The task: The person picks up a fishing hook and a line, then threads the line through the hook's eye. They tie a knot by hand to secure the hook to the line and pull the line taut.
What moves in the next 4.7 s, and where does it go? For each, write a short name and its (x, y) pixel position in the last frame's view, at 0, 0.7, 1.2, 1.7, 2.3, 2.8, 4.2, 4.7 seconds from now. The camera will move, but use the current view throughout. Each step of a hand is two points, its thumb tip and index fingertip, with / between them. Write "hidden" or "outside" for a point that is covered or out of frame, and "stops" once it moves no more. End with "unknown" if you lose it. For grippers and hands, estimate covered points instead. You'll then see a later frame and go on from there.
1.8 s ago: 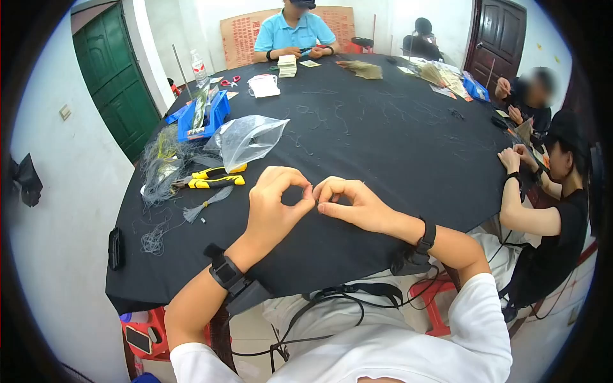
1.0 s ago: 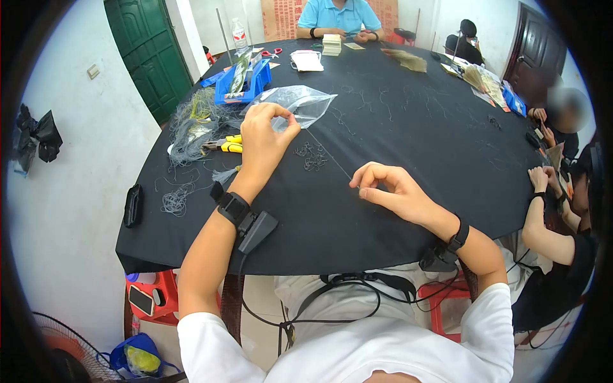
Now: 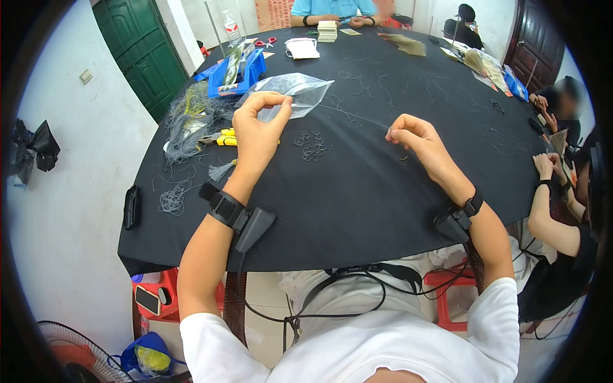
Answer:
thin grey fishing line: (352, 115) (362, 136) (372, 157) (374, 159) (374, 158) (375, 163) (368, 162) (373, 165)
small dark fishing hook: hidden (349, 132) (370, 155) (373, 156) (373, 155) (374, 161) stops
left hand: (288, 103)/(285, 102) (341, 138)/(341, 132) (359, 158)/(362, 153) (359, 162)/(366, 154) (359, 162)/(366, 154) (356, 164)/(364, 154) (353, 162)/(359, 153) (359, 161)/(363, 154)
right hand: (393, 133)/(394, 138) (389, 131)/(379, 128) (378, 160)/(375, 157) (380, 161)/(378, 159) (380, 158)/(378, 157) (381, 168)/(381, 161) (374, 165)/(375, 168) (374, 172)/(385, 186)

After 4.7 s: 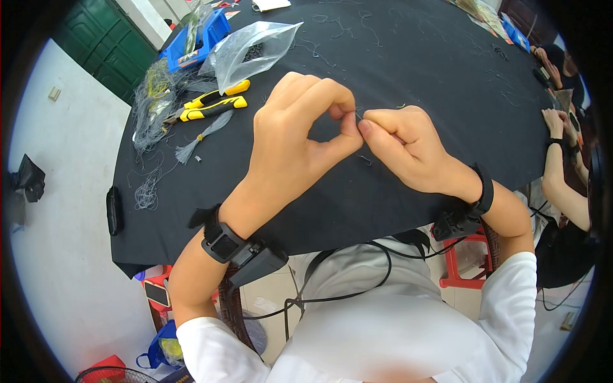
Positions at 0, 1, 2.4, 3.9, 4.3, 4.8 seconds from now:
thin grey fishing line: (360, 121) (357, 108) (351, 110) (358, 76) (379, 81) (372, 97)
small dark fishing hook: (356, 114) (347, 106) (342, 111) (335, 98) (336, 96) (356, 111)
left hand: (340, 116)/(344, 106) (337, 113)/(338, 105) (331, 117)/(335, 107) (321, 104)/(330, 90) (317, 103)/(327, 90) (349, 123)/(353, 109)
right hand: (362, 130)/(380, 147) (359, 96)/(393, 115) (361, 96)/(389, 118) (397, 61)/(382, 63) (420, 44)/(421, 59) (457, 21)/(444, 37)

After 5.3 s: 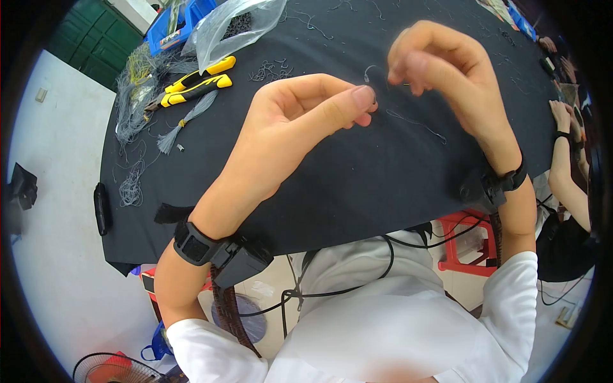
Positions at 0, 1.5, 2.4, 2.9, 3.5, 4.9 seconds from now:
thin grey fishing line: (393, 110) (381, 103) (383, 91) (374, 73) (374, 90) (371, 89)
small dark fishing hook: (374, 100) (385, 109) (383, 101) (367, 93) (363, 95) (361, 93)
left hand: (357, 95)/(369, 104) (371, 107)/(381, 124) (364, 106)/(379, 99) (353, 96)/(363, 96) (342, 105)/(342, 92) (340, 104)/(340, 93)
right hand: (410, 59)/(399, 69) (391, 132)/(374, 106) (392, 113)/(369, 91) (394, 92)/(377, 76) (395, 102)/(385, 80) (388, 105)/(385, 92)

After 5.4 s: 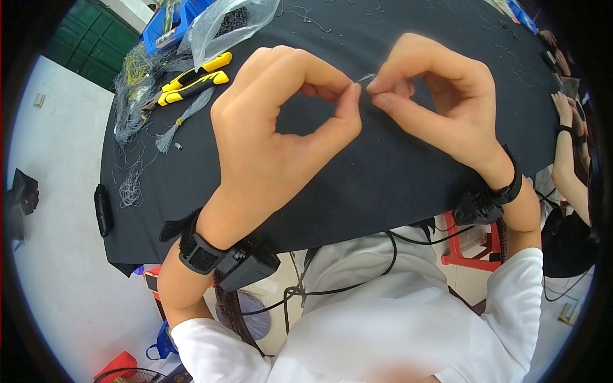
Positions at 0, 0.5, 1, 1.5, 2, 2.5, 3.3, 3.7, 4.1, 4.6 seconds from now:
thin grey fishing line: (368, 77) (368, 73) (370, 75) (371, 75) (371, 74) (372, 82) (374, 77) (375, 81) (375, 90) (371, 85)
small dark fishing hook: (358, 82) (359, 78) (360, 80) (359, 81) (359, 81) (362, 84) (360, 79) (366, 84) (371, 92) (361, 89)
left hand: (336, 95)/(337, 83) (338, 88)/(335, 78) (339, 90)/(336, 80) (340, 94)/(337, 84) (340, 94)/(337, 84) (339, 93)/(340, 85) (341, 90)/(339, 81) (346, 96)/(343, 85) (349, 101)/(351, 92) (354, 97)/(354, 100)
right hand: (389, 98)/(381, 86) (390, 81)/(375, 72) (381, 95)/(374, 77) (383, 84)/(382, 66) (379, 89)/(385, 78) (371, 101)/(386, 95) (380, 89)/(376, 65) (382, 92)/(379, 74) (386, 100)/(384, 88) (387, 94)/(383, 79)

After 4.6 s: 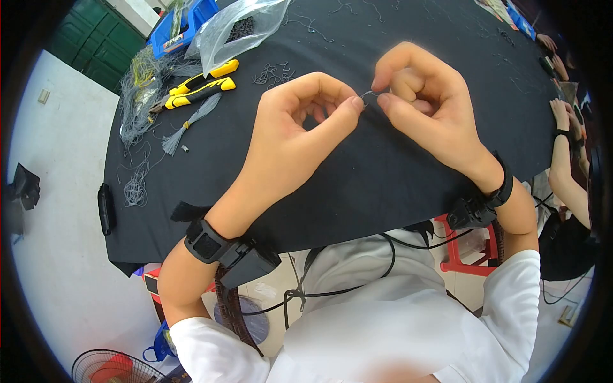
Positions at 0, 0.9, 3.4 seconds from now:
right hand: (385, 102)/(382, 88) (391, 93)/(388, 84) (539, 117)/(533, 108)

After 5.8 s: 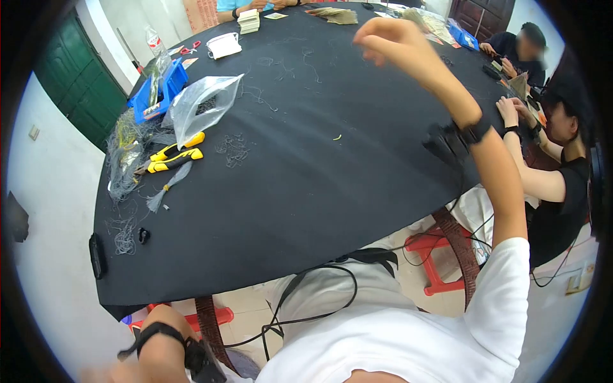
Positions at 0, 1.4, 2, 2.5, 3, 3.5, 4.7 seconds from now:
thin grey fishing line: hidden hidden hidden hidden (299, 179) (288, 188) (287, 188)
right hand: (353, 41)/(349, 44) (439, 91)/(436, 88) (435, 92)/(437, 90) (398, 81)/(400, 82) (282, 132)/(281, 134) (290, 153)/(285, 154) (282, 159)/(283, 163)

